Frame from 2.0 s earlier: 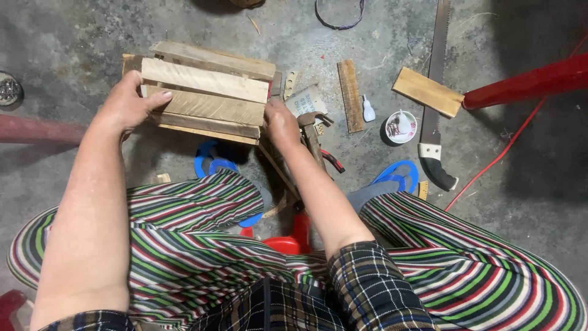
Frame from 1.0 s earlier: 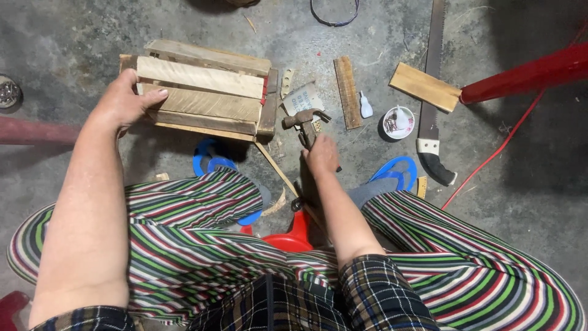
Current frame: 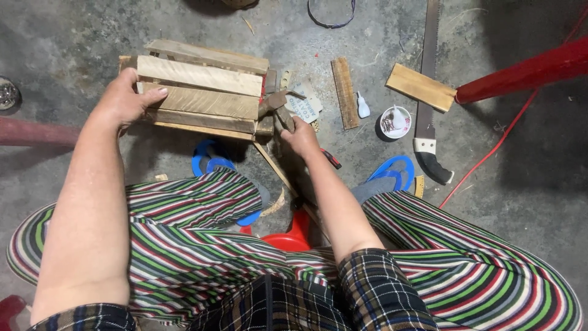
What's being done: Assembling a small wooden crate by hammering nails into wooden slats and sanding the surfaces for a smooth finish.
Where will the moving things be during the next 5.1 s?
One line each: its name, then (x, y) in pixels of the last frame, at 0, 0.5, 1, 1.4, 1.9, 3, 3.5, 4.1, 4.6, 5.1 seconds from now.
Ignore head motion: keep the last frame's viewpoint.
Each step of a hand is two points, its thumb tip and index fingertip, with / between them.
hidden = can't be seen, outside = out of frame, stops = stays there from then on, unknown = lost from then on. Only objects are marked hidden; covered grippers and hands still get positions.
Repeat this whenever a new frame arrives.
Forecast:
claw hammer with wooden handle: (288, 123) (284, 120) (282, 120) (283, 119) (282, 121) (274, 131) (284, 135) (281, 135) (275, 136) (285, 127)
right hand: (282, 131)/(288, 118) (278, 131)/(284, 118) (277, 132)/(281, 121) (280, 131)/(283, 125) (277, 134)/(285, 127) (267, 143)/(277, 130) (279, 147)/(288, 140) (272, 145)/(283, 140) (273, 147)/(284, 137) (279, 128)/(285, 123)

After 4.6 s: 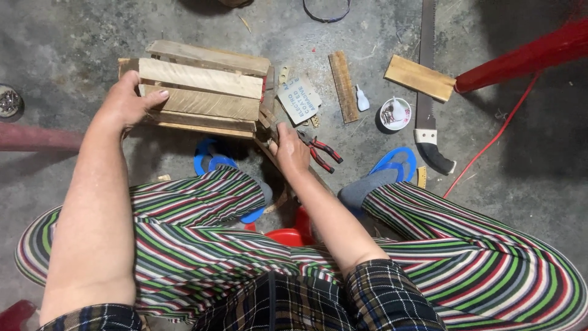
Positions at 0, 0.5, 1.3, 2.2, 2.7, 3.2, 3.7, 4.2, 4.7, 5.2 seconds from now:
claw hammer with wooden handle: (273, 133) (282, 123) (282, 123) (287, 122) (290, 128) (287, 131) (288, 135) (292, 121) stops
right hand: (271, 144)/(282, 134) (276, 125)/(282, 120) (271, 133)/(288, 118) (284, 131)/(292, 116) (285, 137)/(290, 125) (284, 142)/(290, 127) (287, 145)/(291, 133) (263, 115)/(263, 109) (261, 105)/(258, 112) (266, 113)/(259, 108)

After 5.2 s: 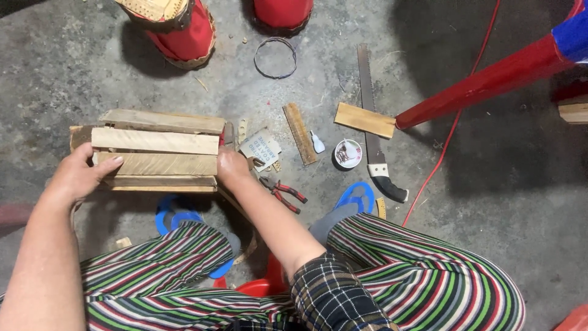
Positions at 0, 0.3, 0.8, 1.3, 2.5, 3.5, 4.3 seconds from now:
right hand: (229, 163)/(222, 159) (220, 160)/(219, 159) (229, 163)/(223, 154) (227, 162)/(221, 156) (242, 190)/(255, 167) (256, 185)/(263, 167) (246, 185)/(251, 168)

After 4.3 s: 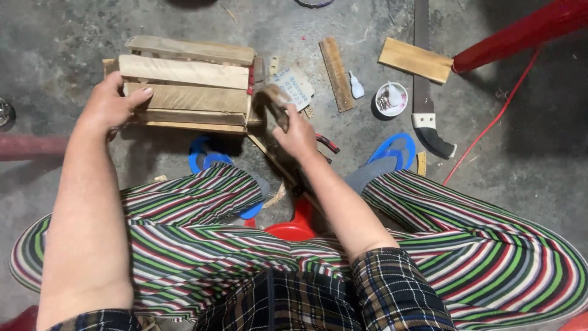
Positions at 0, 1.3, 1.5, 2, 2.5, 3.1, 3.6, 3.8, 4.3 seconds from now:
claw hammer with wooden handle: (279, 118) (272, 115) (273, 114) (280, 116) (287, 107) (275, 101) stops
right hand: (275, 127)/(281, 109) (265, 124)/(275, 121) (266, 123)/(276, 117) (279, 128)/(277, 114) (283, 116)/(286, 113) (268, 114)/(269, 108) stops

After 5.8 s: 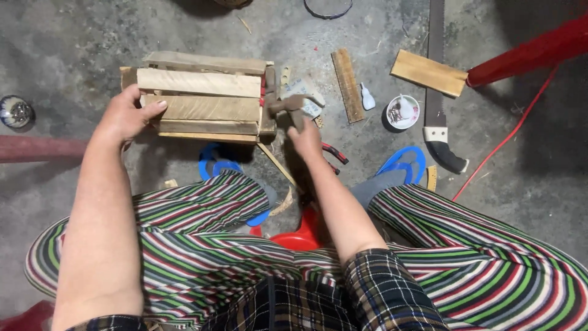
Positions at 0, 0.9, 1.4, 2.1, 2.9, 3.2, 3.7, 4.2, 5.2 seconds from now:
small slatted wooden crate: (206, 97) (203, 119) (175, 118) (213, 89) (210, 92) (213, 88) (209, 94) (228, 88) (210, 90)
claw hammer with wooden handle: (298, 121) (326, 170) stops
yellowish wooden slat: hidden (250, 73) (249, 79) (279, 65) (241, 42) (210, 75) (206, 95) (220, 103) (210, 103)
left hand: (164, 104)/(159, 94) (161, 146)/(158, 129) (138, 117)/(139, 117) (179, 111)/(170, 98) (179, 112)/(169, 88) (175, 107)/(168, 85) (181, 96)/(176, 83) (180, 91)/(182, 84) (160, 94)/(165, 81)
right hand: (291, 129)/(300, 118) (242, 81)/(249, 83) (215, 135)/(220, 125) (253, 136)/(256, 109) (261, 91)/(253, 68) (257, 90)/(242, 79) (246, 94)/(231, 89) (261, 104)/(250, 88) (418, 172)/(407, 144)

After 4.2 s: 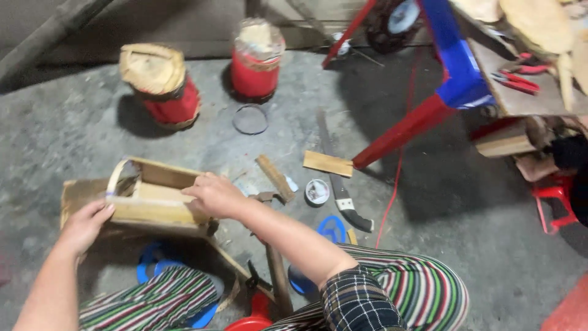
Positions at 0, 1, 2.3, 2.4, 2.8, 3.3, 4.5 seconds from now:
small slatted wooden crate: (162, 196) (143, 202) (140, 214) (139, 218) (139, 223) (143, 221) (136, 217)
yellowish wooden slat: (154, 210) (143, 212) (141, 232) (142, 238) (142, 192) (145, 190) (136, 187)
left hand: (112, 208)/(113, 202) (90, 214)/(97, 202) (98, 214)/(96, 203) (98, 215)/(97, 205) (85, 215)/(86, 203) (80, 209)/(96, 205) (86, 234)/(86, 241)
right hand: (194, 202)/(183, 192) (322, 224)/(310, 207) (319, 230)/(308, 212) (316, 230)/(307, 214) (231, 266)/(229, 251) (192, 246)/(187, 243) (183, 235)/(179, 229)

